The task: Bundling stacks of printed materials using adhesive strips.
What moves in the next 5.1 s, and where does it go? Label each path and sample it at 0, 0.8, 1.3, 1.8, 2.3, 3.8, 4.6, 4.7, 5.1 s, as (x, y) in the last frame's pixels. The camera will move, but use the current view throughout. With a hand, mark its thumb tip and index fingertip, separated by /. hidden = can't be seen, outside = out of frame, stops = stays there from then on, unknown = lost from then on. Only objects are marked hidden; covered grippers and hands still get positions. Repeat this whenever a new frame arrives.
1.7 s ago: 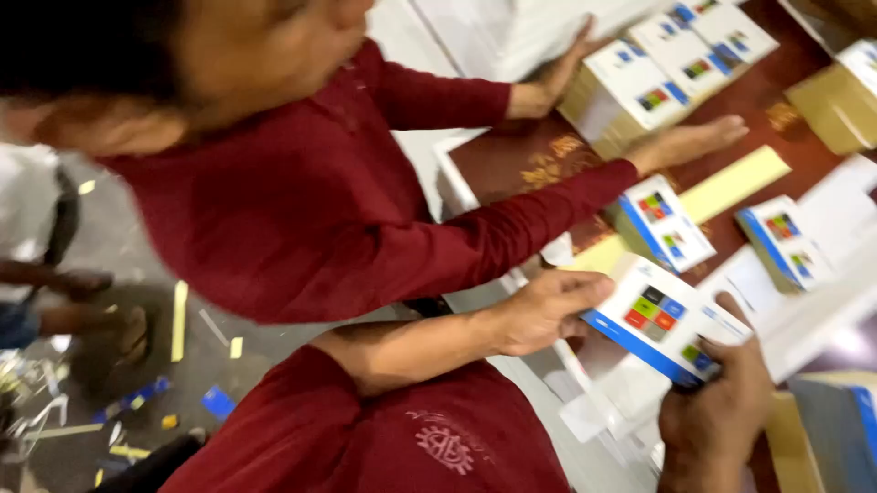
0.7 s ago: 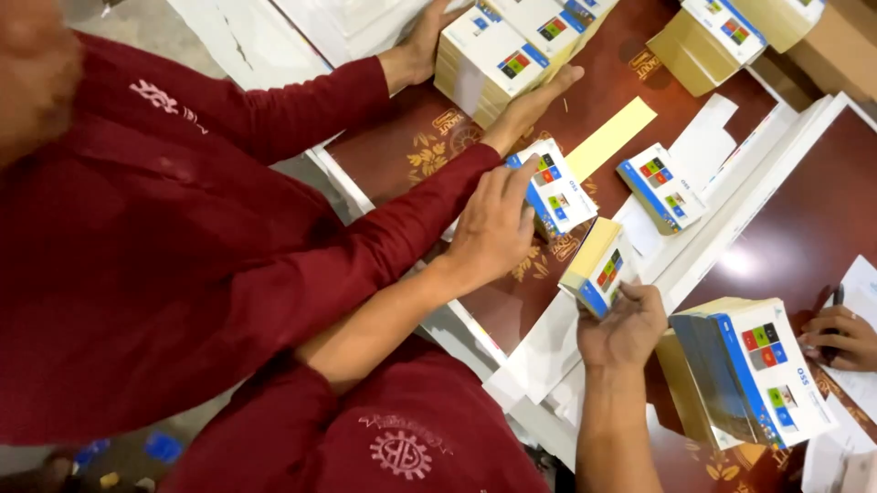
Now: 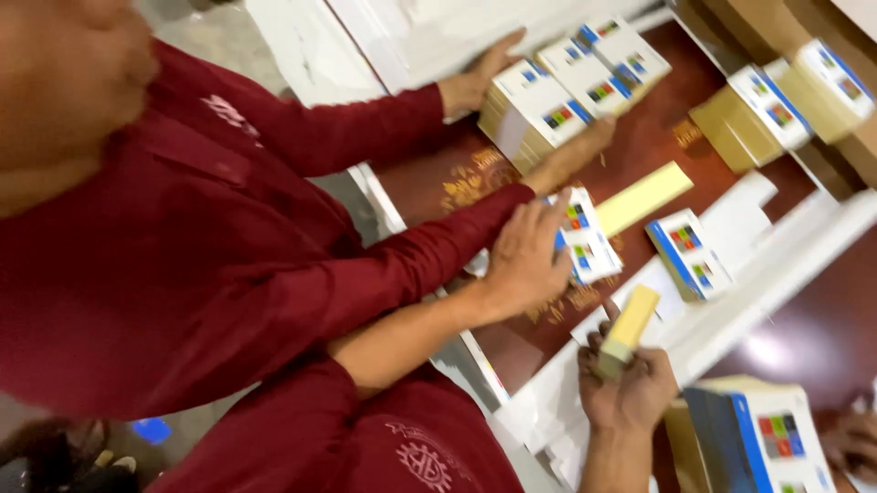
stack of printed OSS labels: (628, 331) (628, 312) (636, 300) (609, 304) (606, 308) (607, 337) (581, 294) (603, 296) (637, 301)
left hand: (565, 250)/(565, 190) (556, 260)/(552, 197) (530, 258)/(528, 209) (578, 252)/(605, 269) (598, 286)/(606, 284) (566, 289)/(585, 290) (700, 442)/(757, 402) (713, 439)/(754, 409) (708, 442)/(755, 430)
right hand: (642, 344)/(607, 303) (636, 327)/(598, 290) (654, 315)/(621, 273) (645, 318)/(649, 272) (659, 322)/(628, 256) (675, 326)/(625, 270) (614, 308)/(598, 283) (620, 308)/(599, 282) (649, 308)/(612, 262)

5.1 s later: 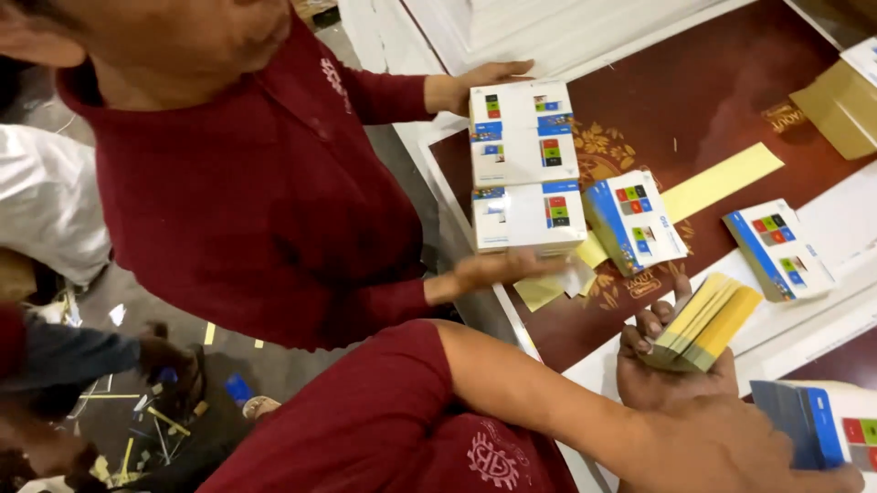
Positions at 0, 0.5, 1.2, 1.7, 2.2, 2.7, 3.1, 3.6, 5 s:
stack of printed OSS labels: (703, 323) (701, 312) (697, 303) (703, 305) (706, 314) (710, 310) (711, 312) (705, 314) (667, 258)
left hand: (782, 492)/(849, 490) (779, 479)/(848, 469) (786, 463)/(854, 444) (782, 462)/(853, 438) (777, 472)/(841, 445) (779, 460)/(850, 438) (762, 467)/(847, 439) (637, 265)/(649, 249) (644, 229)/(665, 243)
right hand: (716, 331)/(676, 280) (716, 320)/(682, 270) (706, 320)/(686, 266) (708, 319)/(695, 265) (709, 327)/(690, 273) (718, 322)/(687, 271) (723, 329)/(692, 276) (747, 344)/(744, 291) (739, 262)/(729, 219)

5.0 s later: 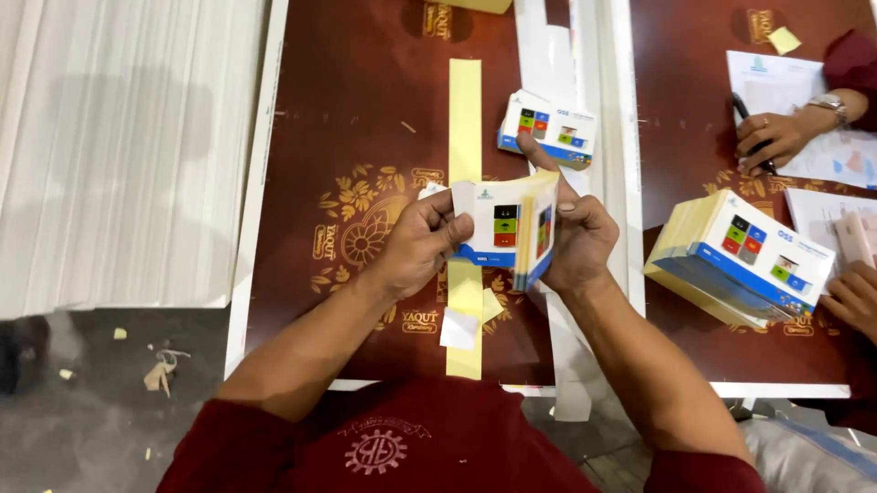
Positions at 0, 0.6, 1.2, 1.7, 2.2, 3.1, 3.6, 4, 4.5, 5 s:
stack of printed OSS labels: (507, 226) (516, 236) (520, 244) (523, 243) (522, 235) (494, 213) (482, 218) (497, 242) (494, 244) (489, 177)
left hand: (467, 214)/(487, 200) (459, 220)/(482, 204) (455, 230)/(481, 215) (456, 229)/(483, 217) (457, 223)/(483, 209) (443, 201)/(454, 180) (422, 194)/(447, 192) (437, 210)/(471, 208) (438, 216)/(445, 222) (447, 155)/(457, 149)
right hand: (571, 202)/(519, 140) (561, 204)/(511, 146) (559, 203)/(506, 155) (565, 203)/(508, 152) (568, 198)/(507, 156) (530, 218)/(580, 133) (540, 233)/(517, 204) (548, 242)/(521, 223) (551, 240)/(527, 230) (485, 236)/(541, 145)

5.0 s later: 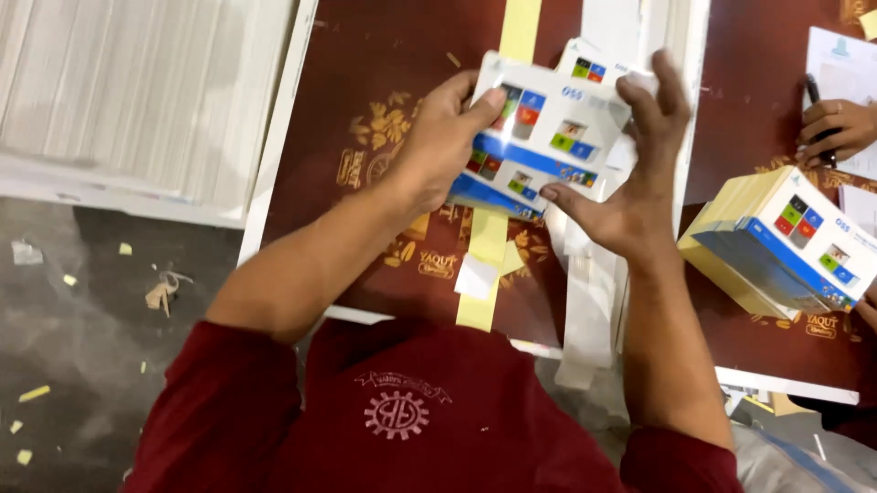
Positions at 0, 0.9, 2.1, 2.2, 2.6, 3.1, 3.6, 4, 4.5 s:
stack of printed OSS labels: (548, 120) (539, 128) (568, 127) (560, 130) (507, 152) (505, 154) (499, 159) (511, 155) (522, 129)
left hand: (501, 91)/(511, 87) (492, 68)/(525, 116) (463, 212)/(492, 96) (464, 213)/(486, 88) (469, 207)/(479, 80) (466, 211)/(478, 81) (465, 207)/(485, 99) (473, 218)/(474, 86) (466, 109)/(453, 103)
right hand: (535, 186)/(625, 83) (541, 194)/(571, 122) (574, 180)/(595, 125) (561, 190)/(588, 128) (521, 210)/(530, 134) (521, 206)/(523, 134) (519, 208)/(513, 134) (519, 214)/(535, 108) (551, 205)/(578, 133)

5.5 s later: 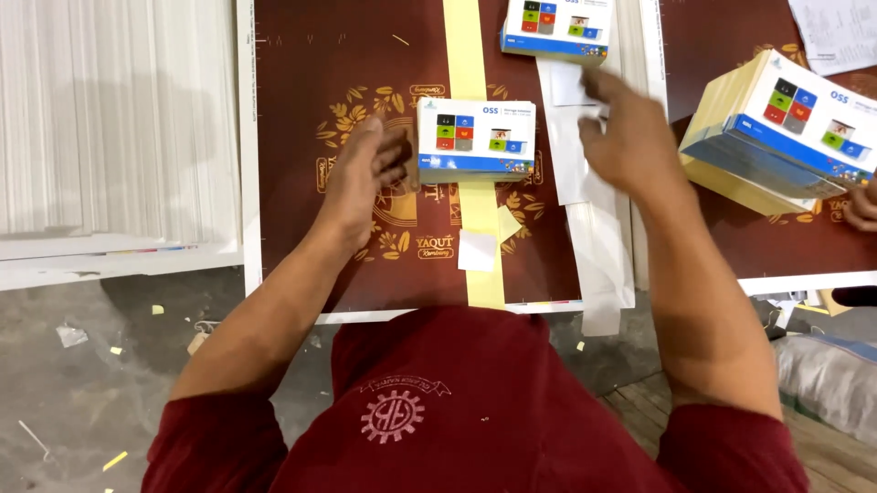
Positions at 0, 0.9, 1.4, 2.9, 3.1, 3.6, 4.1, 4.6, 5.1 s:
stack of printed OSS labels: (555, 27) (546, 33) (549, 36) (526, 22) (526, 22) outside (562, 28) (588, 57) (590, 76)
left hand: (372, 123)/(379, 116) (359, 131)/(365, 108) (350, 132)/(359, 113) (479, 27)/(481, 11) (483, 20)/(474, 3) outside (524, 3)/(546, 8) (520, 26)/(546, 12) (517, 48)/(547, 29)
right hand: (584, 125)/(589, 74) (565, 65)/outside (562, 80)/outside (551, 55)/outside (548, 41)/outside (625, 4)/outside (632, 39)/outside (666, 21)/outside (650, 17)/outside

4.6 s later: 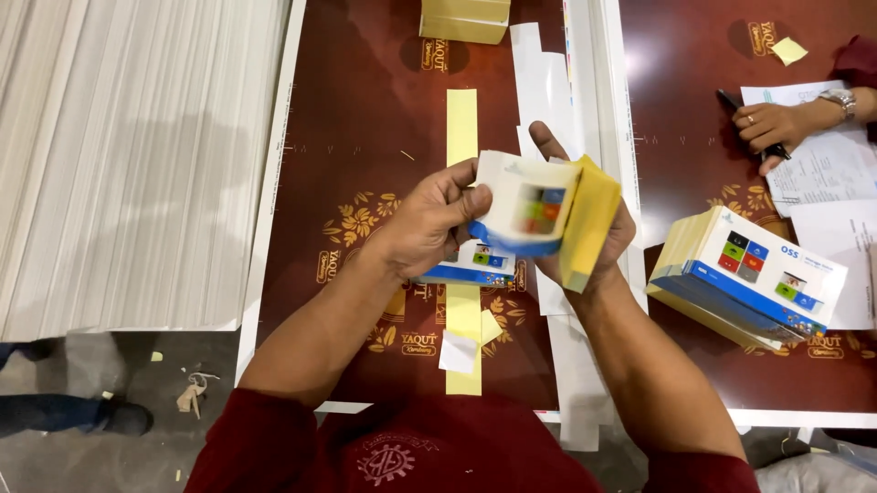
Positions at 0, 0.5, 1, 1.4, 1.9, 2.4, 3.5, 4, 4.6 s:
stack of printed OSS labels: (545, 212) (550, 225) (552, 225) (554, 225) (527, 186) (486, 168) (502, 229) (499, 227) (494, 226)
left hand: (484, 188)/(511, 169) (485, 202)/(514, 181) (484, 200)/(514, 179) (486, 199)/(517, 181) (468, 168)/(495, 172) (439, 148)/(461, 141) (450, 212)/(481, 196) (454, 211)/(485, 208) (452, 209)/(481, 213)
right hand: (613, 183)/(562, 149) (598, 180)/(532, 142) (600, 175)/(533, 138) (568, 169)/(533, 135) (574, 190)/(562, 129) (582, 190)/(542, 140) (567, 223)/(542, 205) (568, 218)/(543, 213) (569, 214)/(542, 220)

